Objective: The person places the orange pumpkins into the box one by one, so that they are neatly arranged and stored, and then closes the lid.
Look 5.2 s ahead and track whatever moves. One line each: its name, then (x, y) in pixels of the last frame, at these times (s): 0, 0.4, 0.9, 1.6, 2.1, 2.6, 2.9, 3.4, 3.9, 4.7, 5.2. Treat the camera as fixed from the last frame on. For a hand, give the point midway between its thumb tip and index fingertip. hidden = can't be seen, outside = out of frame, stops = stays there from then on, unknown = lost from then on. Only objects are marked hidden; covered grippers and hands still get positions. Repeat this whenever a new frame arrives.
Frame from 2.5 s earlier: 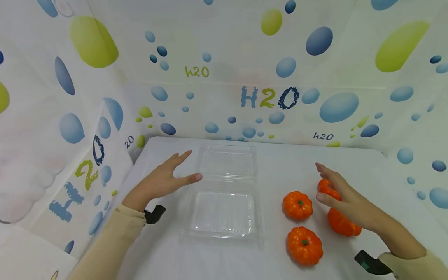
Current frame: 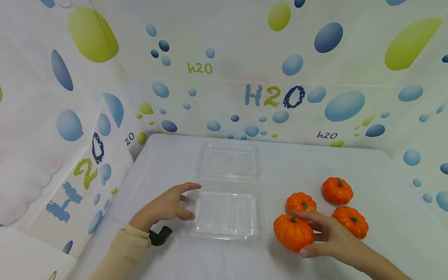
small orange pumpkin: (293, 233) (257, 218) (235, 193) (217, 193) (216, 200) stops
right hand: (289, 227) (259, 213) (236, 190) (218, 189) (216, 195) (214, 195) (214, 195) (219, 196) (245, 184) (307, 177) (300, 193)

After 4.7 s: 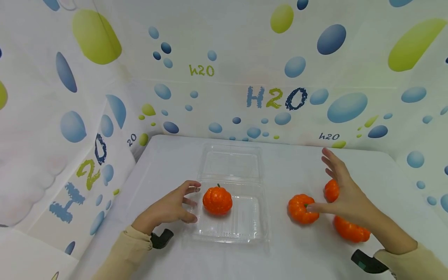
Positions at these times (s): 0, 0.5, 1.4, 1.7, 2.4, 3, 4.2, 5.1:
small orange pumpkin: (302, 209) (302, 209) (300, 211) (298, 214) (284, 207) (265, 196) (245, 202) (246, 203)
right hand: (309, 178) (302, 194) (293, 212) (288, 214) (283, 205) (268, 192) (246, 200) (246, 198)

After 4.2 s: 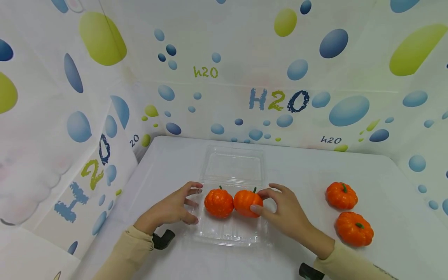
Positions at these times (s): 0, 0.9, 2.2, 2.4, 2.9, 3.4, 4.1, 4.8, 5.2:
small orange pumpkin: (354, 229) (354, 229) (354, 229) (354, 229) (354, 229) (354, 229) (340, 228) (307, 218) (275, 221)
right hand: (249, 201) (248, 199) (302, 219) (318, 217) (349, 208) (347, 222) (330, 227) (306, 219) (276, 220)

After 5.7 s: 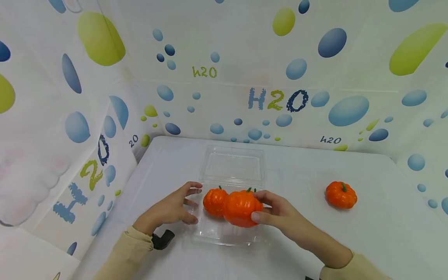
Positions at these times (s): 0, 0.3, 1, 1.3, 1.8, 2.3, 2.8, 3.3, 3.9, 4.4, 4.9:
small orange pumpkin: (243, 208) (228, 217) (220, 224) (219, 226) stops
right hand: (244, 205) (231, 213) (220, 221) (219, 224) (218, 224) (217, 225) (229, 226) (268, 215) (332, 189) (342, 187) (336, 195)

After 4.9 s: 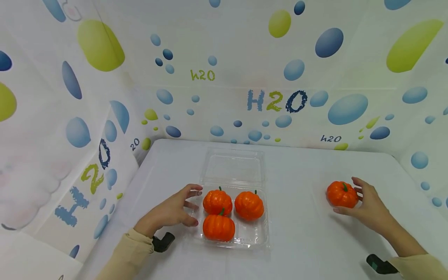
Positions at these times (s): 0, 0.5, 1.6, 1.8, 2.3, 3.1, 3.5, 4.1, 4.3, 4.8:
small orange pumpkin: (342, 194) (342, 195) (294, 214) (286, 216) (280, 204) (255, 225) (251, 229) stops
right hand: (338, 193) (336, 197) (296, 207) (290, 208) (286, 198) (258, 219) (254, 222) (248, 226) (248, 226) (254, 218)

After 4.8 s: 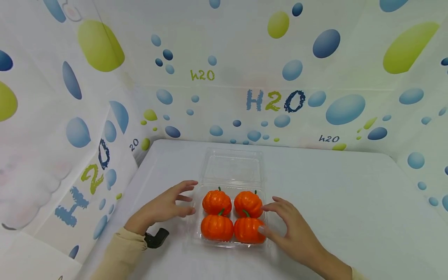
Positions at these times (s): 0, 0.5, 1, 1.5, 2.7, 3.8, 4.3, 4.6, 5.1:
clear plastic box with hinged lid: (232, 200) (232, 200) (232, 200) (232, 200) (232, 199) (229, 209) (229, 213) (229, 216) (229, 218)
left hand: (192, 196) (193, 164) (170, 115) (159, 128) (178, 149) (176, 177) (176, 197) (178, 208) (180, 232)
right hand: (254, 217) (266, 181) (279, 135) (283, 138) (268, 157) (272, 187) (266, 204) (266, 216) (262, 247)

